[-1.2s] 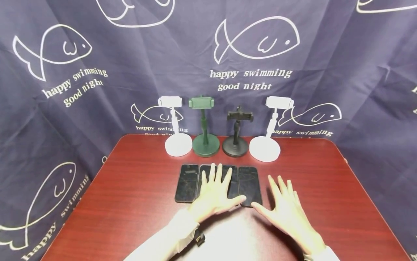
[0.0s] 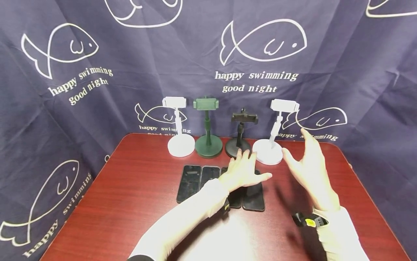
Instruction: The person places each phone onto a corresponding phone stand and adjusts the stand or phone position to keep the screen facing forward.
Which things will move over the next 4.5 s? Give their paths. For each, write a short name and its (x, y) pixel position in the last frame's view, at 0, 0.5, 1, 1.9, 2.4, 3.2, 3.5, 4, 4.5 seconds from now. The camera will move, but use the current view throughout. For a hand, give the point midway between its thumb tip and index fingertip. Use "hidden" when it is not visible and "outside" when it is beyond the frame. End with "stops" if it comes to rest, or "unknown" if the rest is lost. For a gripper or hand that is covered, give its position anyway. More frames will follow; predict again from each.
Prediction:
left hand: (268, 163) (274, 163) (273, 165) (274, 169) (271, 170) (268, 171) (268, 173) stops
right hand: (299, 139) (302, 121) (299, 104) (293, 106) (291, 107) (289, 108) (289, 108) stops

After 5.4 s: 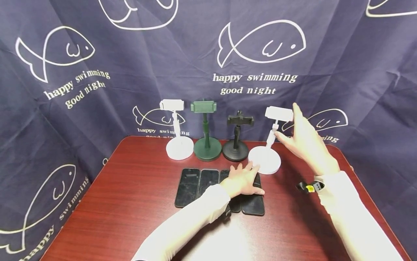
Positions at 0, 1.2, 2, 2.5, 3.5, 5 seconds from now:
large black smartphone: (253, 196) (253, 196) (253, 196) (252, 193) (253, 193) (255, 184)
left hand: (267, 179) (245, 172) (254, 181) (253, 183) (254, 180) (260, 168)
right hand: (290, 118) (274, 182) (263, 207) (262, 208) (264, 214) (261, 193)

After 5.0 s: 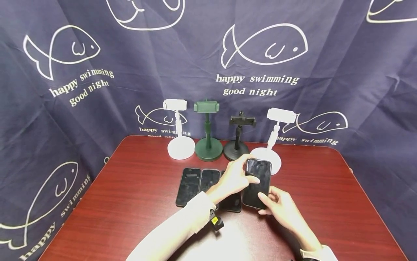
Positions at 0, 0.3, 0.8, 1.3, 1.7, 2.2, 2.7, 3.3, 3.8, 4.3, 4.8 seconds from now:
large black smartphone: (257, 184) (258, 181) (265, 173) (269, 172) (275, 168) (283, 152) (288, 132) (290, 122) (288, 115) stops
left hand: (262, 169) (263, 166) (263, 168) (264, 172) (270, 165) (275, 157) (272, 153) (271, 135) (273, 128) (276, 119) (277, 111)
right hand: (262, 193) (264, 192) (269, 184) (276, 177) (284, 171) (293, 154) (298, 137) (299, 124) (297, 114) (295, 114) (295, 111)

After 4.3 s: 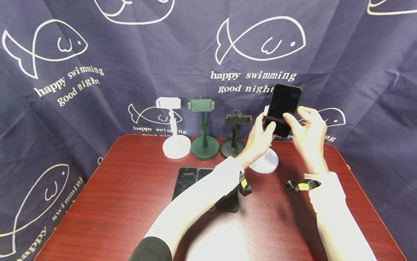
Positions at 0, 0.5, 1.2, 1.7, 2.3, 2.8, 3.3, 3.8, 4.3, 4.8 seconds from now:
left hand: (273, 117) (274, 108) (275, 105) (275, 106) (275, 106) (275, 105) (275, 105) (276, 106) stops
right hand: (293, 112) (293, 108) (294, 108) (298, 111) (298, 114) (298, 115) (299, 115) (300, 116) (302, 117) (304, 118)

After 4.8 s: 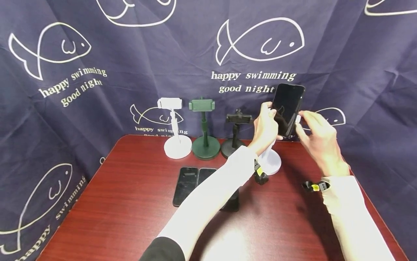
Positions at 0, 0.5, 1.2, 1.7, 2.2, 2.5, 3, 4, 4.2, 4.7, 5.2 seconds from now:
left hand: (278, 108) (279, 108) (276, 110) (276, 109) (276, 110) (275, 114) (270, 133) (239, 133) (234, 125) (234, 114) (232, 115)
right hand: (304, 117) (302, 111) (297, 111) (297, 113) (295, 113) (294, 116) (286, 128) (254, 158) (246, 158) (241, 152) (240, 155)

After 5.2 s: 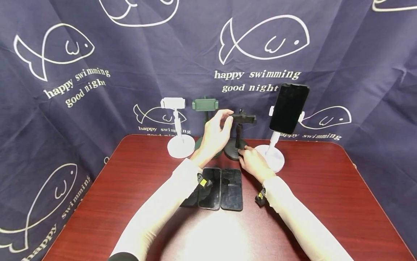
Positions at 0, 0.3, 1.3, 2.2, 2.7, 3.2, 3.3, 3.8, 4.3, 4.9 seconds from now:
left hand: (236, 115) (236, 118) (231, 126) (233, 161) (233, 168) (234, 172) stops
right hand: (243, 154) (243, 157) (244, 164) (248, 198) (248, 204) (241, 206) (241, 206) stops

